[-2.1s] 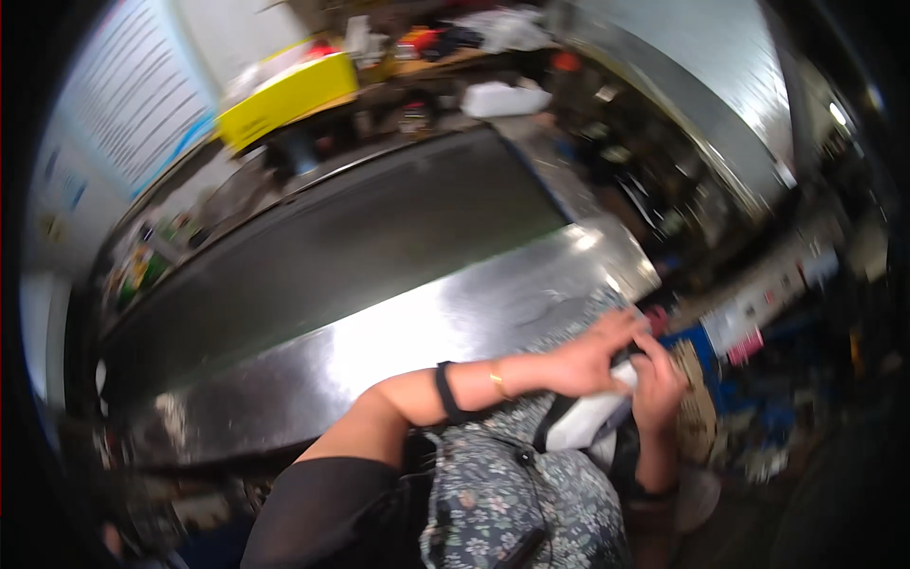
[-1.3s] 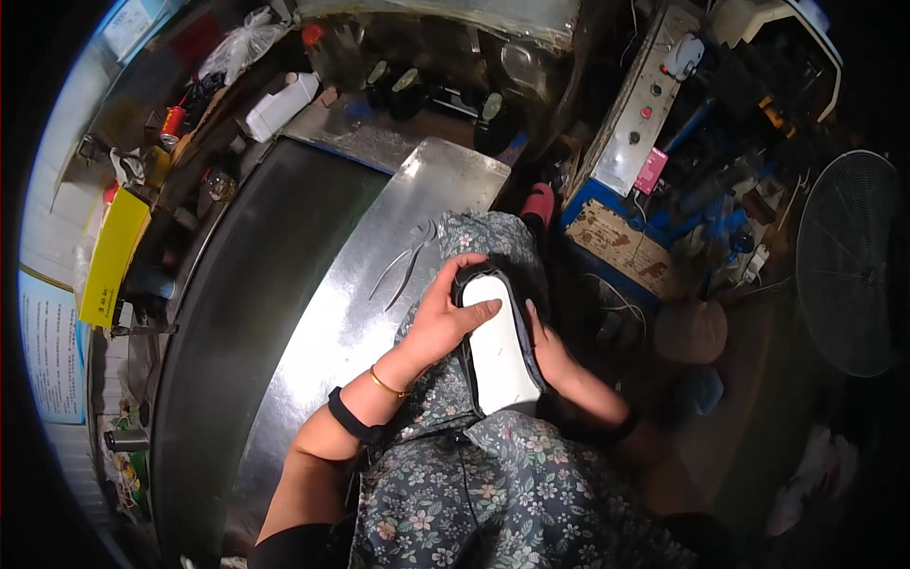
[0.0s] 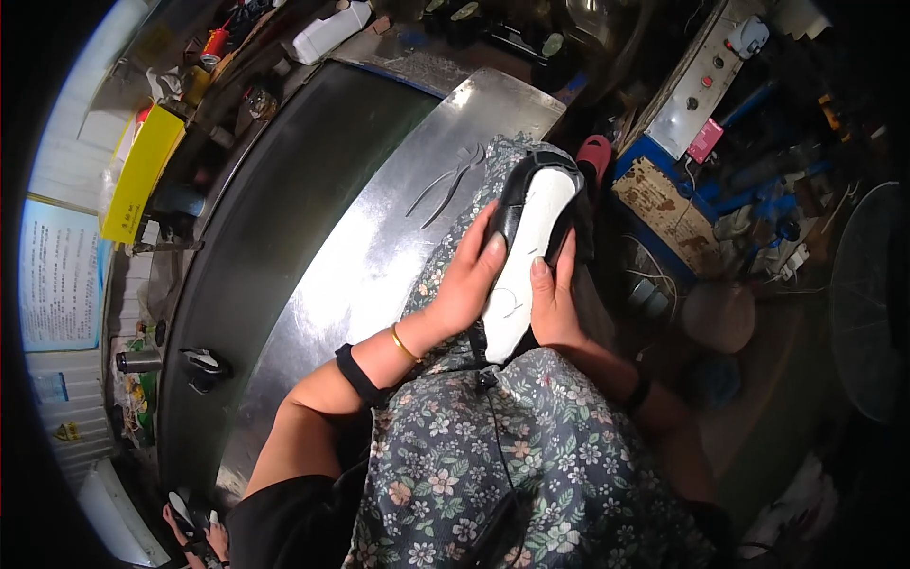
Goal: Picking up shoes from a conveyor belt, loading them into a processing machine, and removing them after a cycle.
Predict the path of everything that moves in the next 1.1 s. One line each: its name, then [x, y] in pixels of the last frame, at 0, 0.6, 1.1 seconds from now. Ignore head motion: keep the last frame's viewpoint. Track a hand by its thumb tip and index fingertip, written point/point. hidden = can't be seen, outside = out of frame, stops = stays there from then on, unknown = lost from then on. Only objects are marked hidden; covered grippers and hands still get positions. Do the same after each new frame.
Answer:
left hand: [501, 241]/[493, 205] [566, 139]/[584, 167] [560, 172]/[578, 172]
right hand: [537, 262]/[565, 226] [562, 275]/[595, 231] [578, 167]/[553, 170]

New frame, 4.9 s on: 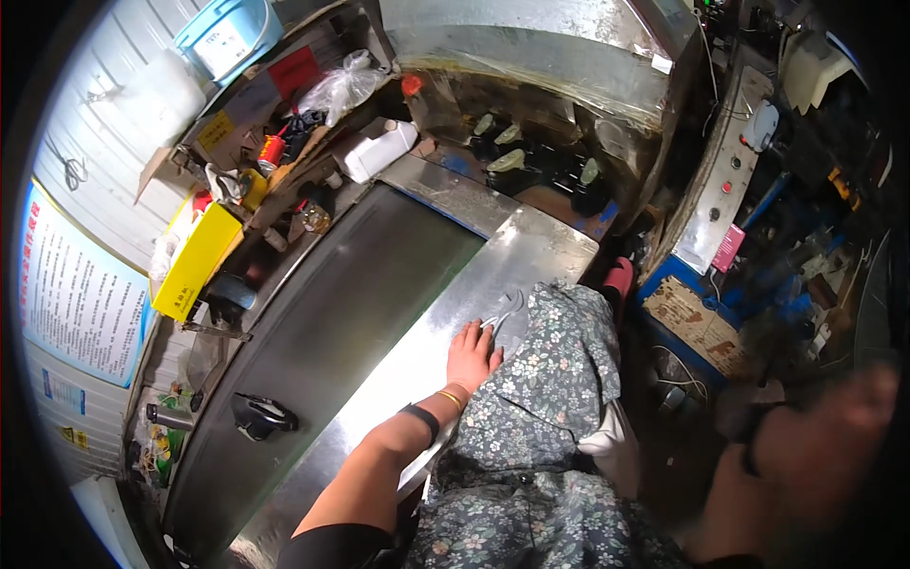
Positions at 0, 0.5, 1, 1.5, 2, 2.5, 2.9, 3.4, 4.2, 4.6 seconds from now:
left hand: [508, 347]/[501, 323] [476, 418]/[483, 399] [498, 475]/[512, 467] [534, 500]/[529, 487] [521, 484]/[530, 479] [517, 495]/[524, 488] [532, 492]/[534, 488] [543, 486]/[539, 480] [542, 464]/[533, 459] [422, 416]/[411, 408]

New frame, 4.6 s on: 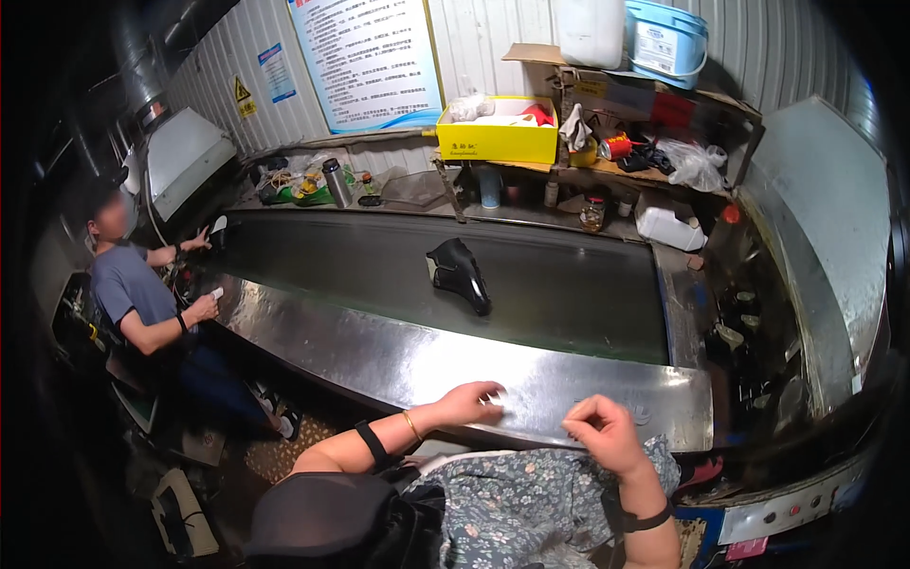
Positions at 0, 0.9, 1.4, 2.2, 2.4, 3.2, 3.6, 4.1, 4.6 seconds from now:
black shoe with white insole: [458, 275] [443, 266] [489, 350] [513, 372] stops
left hand: [500, 410]/[497, 395] [438, 293]/[445, 278] [454, 393]/[463, 347] [514, 535]/[512, 523] [506, 543]/[510, 534] [516, 549]/[512, 547] [519, 536]/[522, 538] [547, 529]/[549, 530] [545, 537]/[546, 527]
right hand: [572, 427]/[579, 429] [594, 465]/[598, 464] [596, 467]/[599, 466] [565, 564]/[566, 559] outside/[519, 559] [519, 564]/outside [548, 547]/[542, 544] [548, 537]/[541, 530] [549, 534]/[548, 534]

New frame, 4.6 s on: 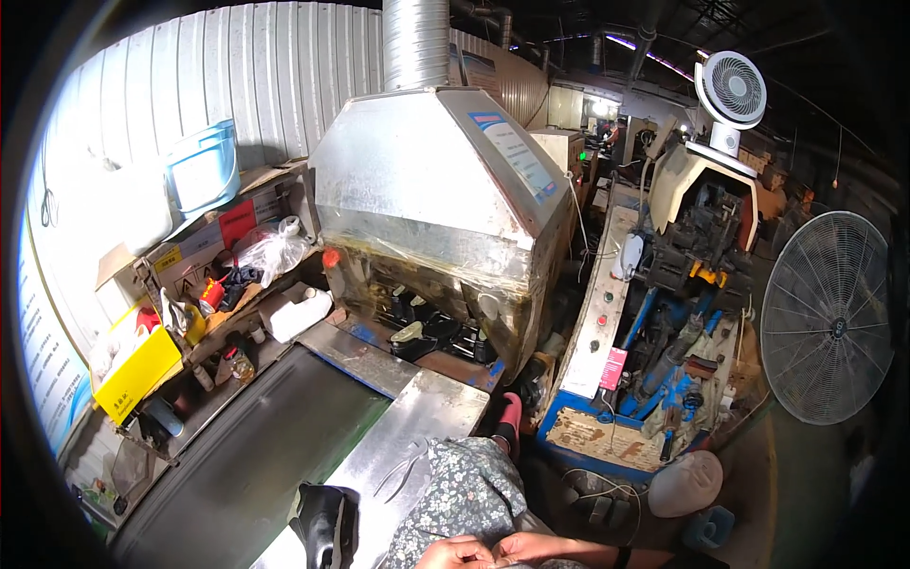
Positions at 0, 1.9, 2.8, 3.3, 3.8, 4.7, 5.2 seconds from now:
black shoe with white insole: [323, 525] [323, 525] [364, 510] [490, 520] [500, 514] [503, 515] [486, 531]
left hand: [495, 567]/[485, 565] outside/[494, 556] [369, 552]/[339, 517] [491, 507]/[463, 448] [474, 480]/[476, 441] [501, 495]/[479, 462] [470, 497]/[452, 471]
right hand: [498, 560]/[499, 560] [525, 510]/[525, 503] [473, 462]/[466, 432] [480, 480]/[467, 460] [518, 505]/[528, 467] [511, 483]/[510, 453] [508, 501]/[490, 514]

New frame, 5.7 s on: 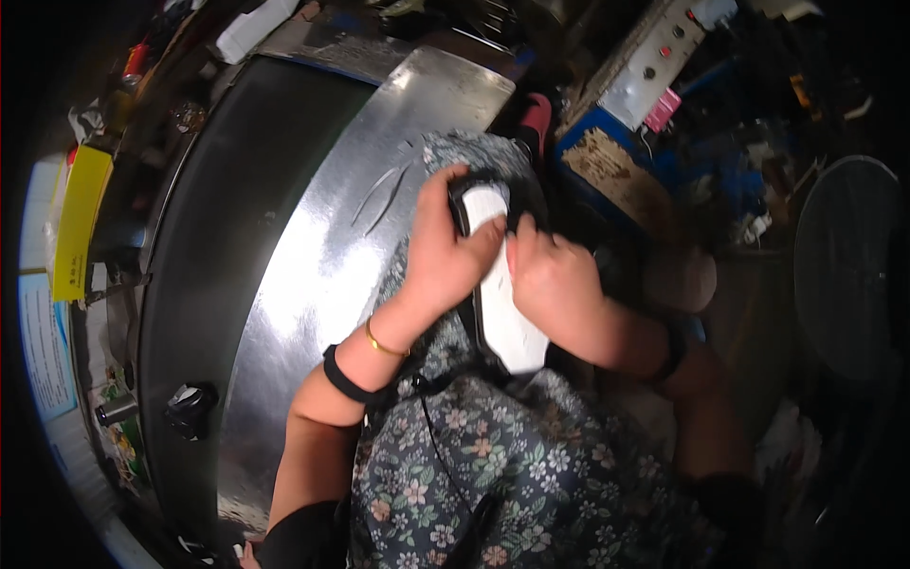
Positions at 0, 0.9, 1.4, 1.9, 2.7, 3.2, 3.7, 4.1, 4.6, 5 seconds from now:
black shoe with white insole: [499, 282] [464, 311] [476, 308] [477, 290] [503, 303] [598, 292] [532, 219] [476, 30] stops
left hand: [494, 224]/[461, 174] [442, 292]/[411, 242] [477, 190]/[499, 178] [504, 221]/[510, 186] [540, 218]/[539, 188] [622, 335]/[639, 306] [430, 200]/[426, 168] [433, 197]/[430, 168] [425, 199]/[422, 170] [303, 238]/[284, 217]
right hand: [512, 247]/[523, 225] [466, 309]/[506, 244] [539, 276]/[534, 215] [538, 199]/[502, 190] [534, 350]/[539, 271] [636, 334]/[612, 307] [633, 246]/[609, 217] [461, 71]/[489, 51] [461, 243]/[447, 244] [435, 281]/[432, 282]

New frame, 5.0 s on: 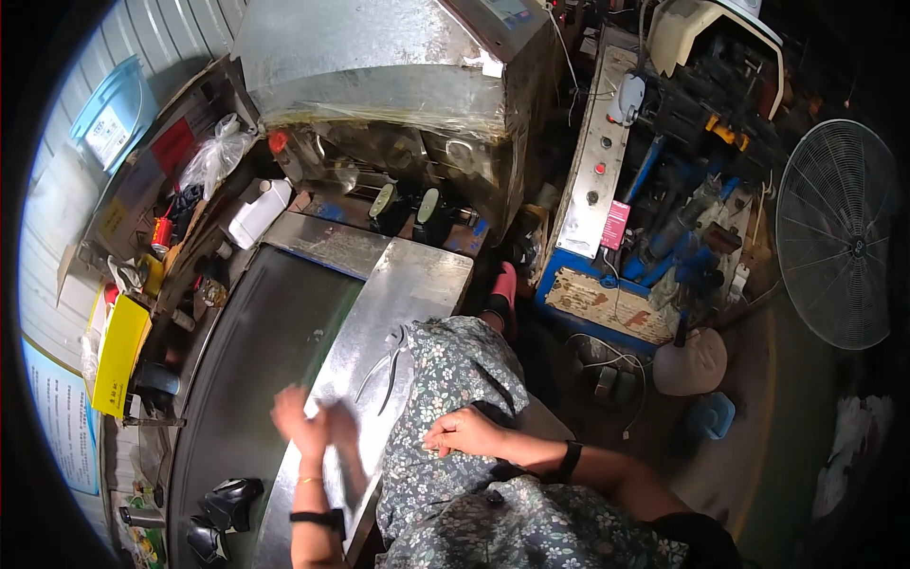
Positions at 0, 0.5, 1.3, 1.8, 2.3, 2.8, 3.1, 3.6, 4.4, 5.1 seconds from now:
black shoe with white insole: [232, 502] [236, 502] [234, 466] [434, 463] [486, 453] [477, 441] [484, 434] [471, 434] [429, 458] [454, 466]
left hand: [321, 411]/[303, 393] [259, 491]/[248, 504] [263, 508]/[272, 492] [434, 378]/[454, 371] [501, 435]/[467, 359] [475, 408]/[457, 355] [473, 386]/[458, 347] [461, 384]/[437, 352] [429, 429]/[407, 404] [464, 389]/[471, 371]
right hand: [429, 441]/[427, 442] [438, 426]/[438, 436] [418, 419]/[403, 397] [468, 452]/[459, 390] [483, 416]/[470, 374] [483, 434]/[495, 381] [545, 381]/[503, 390] [481, 402]/[491, 381] [454, 456]/[474, 404] [487, 373]/[465, 362]

